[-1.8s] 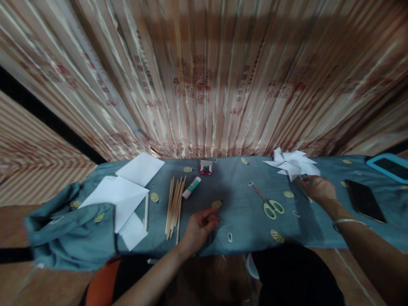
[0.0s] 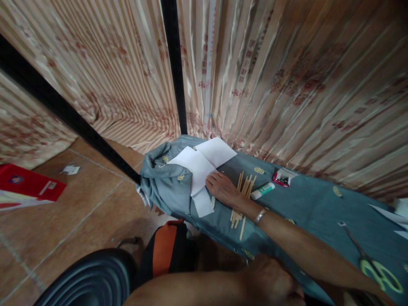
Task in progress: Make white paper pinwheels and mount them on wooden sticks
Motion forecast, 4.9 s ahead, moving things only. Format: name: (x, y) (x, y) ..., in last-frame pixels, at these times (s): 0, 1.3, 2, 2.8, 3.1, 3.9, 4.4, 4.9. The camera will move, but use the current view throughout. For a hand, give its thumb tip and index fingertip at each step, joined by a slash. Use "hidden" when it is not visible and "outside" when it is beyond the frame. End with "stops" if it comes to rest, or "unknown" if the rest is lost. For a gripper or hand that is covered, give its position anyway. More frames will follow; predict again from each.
square white paper sheet: (196, 168) (304, 244) (289, 227) (283, 222) (281, 222) stops
left hand: outside/(297, 300) (309, 288)/(304, 280) (277, 241)/(282, 220) (278, 275)/(289, 244) unknown
right hand: (210, 182)/(207, 186) (328, 266)/(313, 250) (305, 230)/(301, 228) (299, 223)/(296, 223) (296, 223)/(294, 223) (293, 220)/(290, 222) (291, 220)/(289, 221) (287, 227)/(295, 212)

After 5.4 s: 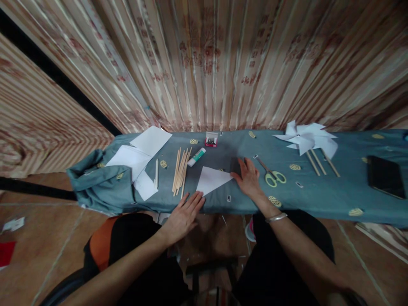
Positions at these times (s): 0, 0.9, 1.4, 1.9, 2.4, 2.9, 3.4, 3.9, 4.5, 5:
square white paper sheet: (211, 180) (210, 179) (210, 177) (218, 185) (220, 182) (226, 189) (231, 192) (226, 188) (224, 184) (223, 184)
left hand: (199, 219)/(207, 199) (197, 217)/(201, 198) (205, 204)/(193, 182) (212, 189)/(209, 180) (210, 187)/(192, 166) (217, 196)/(210, 184) (214, 203)/(223, 200) (214, 194)/(215, 194) (228, 208)/(235, 190) (230, 209)/(232, 188)
right hand: (233, 172)/(237, 160) (220, 174)/(220, 166) (228, 174)/(224, 172) (230, 175)/(225, 175) (239, 194)/(233, 184) (239, 198)/(233, 196) (243, 203)/(234, 198) (242, 191)/(240, 194) (242, 186)/(242, 190) (239, 184)/(241, 188)

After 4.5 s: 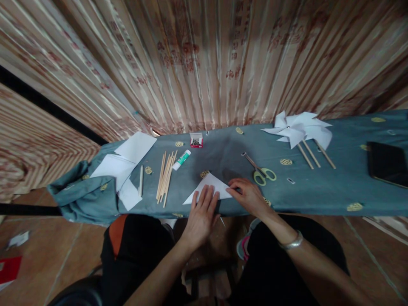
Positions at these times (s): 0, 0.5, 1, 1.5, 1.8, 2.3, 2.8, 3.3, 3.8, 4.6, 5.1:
square white paper sheet: (210, 188) (209, 188) (209, 188) (210, 187) (209, 186) (210, 190) (210, 190) (205, 184) (208, 177) (198, 155) (196, 153)
left hand: (215, 213)/(220, 194) (218, 213)/(218, 192) (218, 214)/(218, 192) (218, 215)/(218, 192) (218, 214)/(218, 192) (186, 223)/(188, 204) (187, 222)/(187, 203) (188, 218)/(177, 197) (196, 184)/(198, 179) (185, 161)/(187, 164) (182, 159)/(185, 164)
right hand: (228, 188)/(229, 193) (226, 186)/(228, 190) (225, 186)/(228, 190) (222, 192)/(223, 183) (220, 194)/(221, 183) (238, 191)/(234, 184) (227, 187)/(224, 184) (226, 181)/(221, 180) (226, 172)/(221, 169) (252, 159)/(248, 156) (260, 176)/(261, 169)

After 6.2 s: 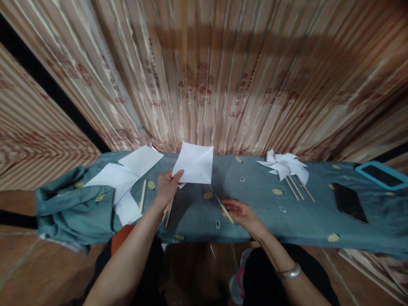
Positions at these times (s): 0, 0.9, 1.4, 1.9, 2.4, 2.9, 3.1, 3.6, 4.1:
square white paper sheet: (195, 163) (204, 170) (205, 171) (205, 172) (207, 174) (207, 174) (208, 174) (210, 177) (212, 179)
left hand: (185, 170)/(184, 177) (193, 177)/(191, 182) (195, 178)/(192, 183) (195, 179)/(192, 184) (196, 181)/(194, 185) (196, 181)/(195, 186) (198, 182)/(195, 186) (199, 184)/(198, 186) (201, 186)/(198, 190)
right hand: (223, 215)/(221, 204) (224, 218)/(217, 209) (224, 220)/(217, 212) (223, 221)/(217, 212) (222, 218)/(217, 211) (222, 220)/(218, 212) stops

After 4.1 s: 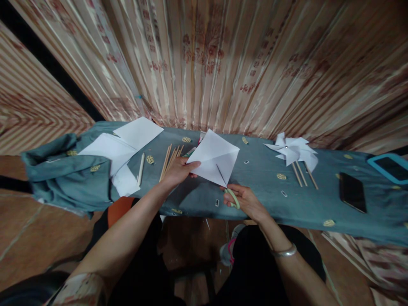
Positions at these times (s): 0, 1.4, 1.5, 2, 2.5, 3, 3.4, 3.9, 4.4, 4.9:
square white paper sheet: (214, 157) (215, 158) (215, 158) (213, 156) (215, 159) (215, 159) (216, 159) (206, 158) (219, 192) (219, 179)
green-handled scissors: (228, 188) (228, 188) (228, 188) (228, 189) (228, 188) (228, 189) (228, 189) (252, 180) (243, 174) (248, 169)
left hand: (202, 163)/(199, 168) (203, 164)/(199, 170) (202, 164)/(199, 169) (200, 162)/(197, 166) (203, 165)/(200, 170) (202, 165)/(200, 170) (202, 165)/(200, 169) (195, 164)/(192, 167) (205, 189)/(198, 193) (199, 163)/(202, 168)
right hand: (222, 196)/(219, 193) (222, 196)/(219, 194) (222, 195)/(219, 194) (222, 196)/(219, 193) (222, 197)/(223, 198) (222, 197)/(223, 198) (220, 198)/(220, 195) (244, 186)/(242, 181) (233, 184)/(236, 173) (236, 178)/(239, 171)

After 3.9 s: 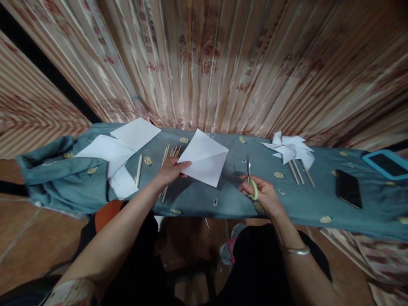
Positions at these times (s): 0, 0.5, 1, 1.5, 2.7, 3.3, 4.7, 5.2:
square white paper sheet: (203, 158) (217, 191) (217, 178) (206, 166) (193, 147) (196, 148) stops
green-handled scissors: (249, 178) (240, 174) (245, 168) (231, 166) (208, 188) stops
left hand: (193, 164)/(190, 167) (204, 189)/(197, 193) (197, 163)/(200, 167) (211, 177)/(208, 170) (197, 156)/(189, 148) (199, 158)/(192, 153) stops
right hand: (241, 185)/(240, 180) (231, 183)/(233, 173) (234, 177)/(237, 170) (220, 168)/(225, 165) (202, 194)/(200, 195) (202, 192)/(201, 194) stops

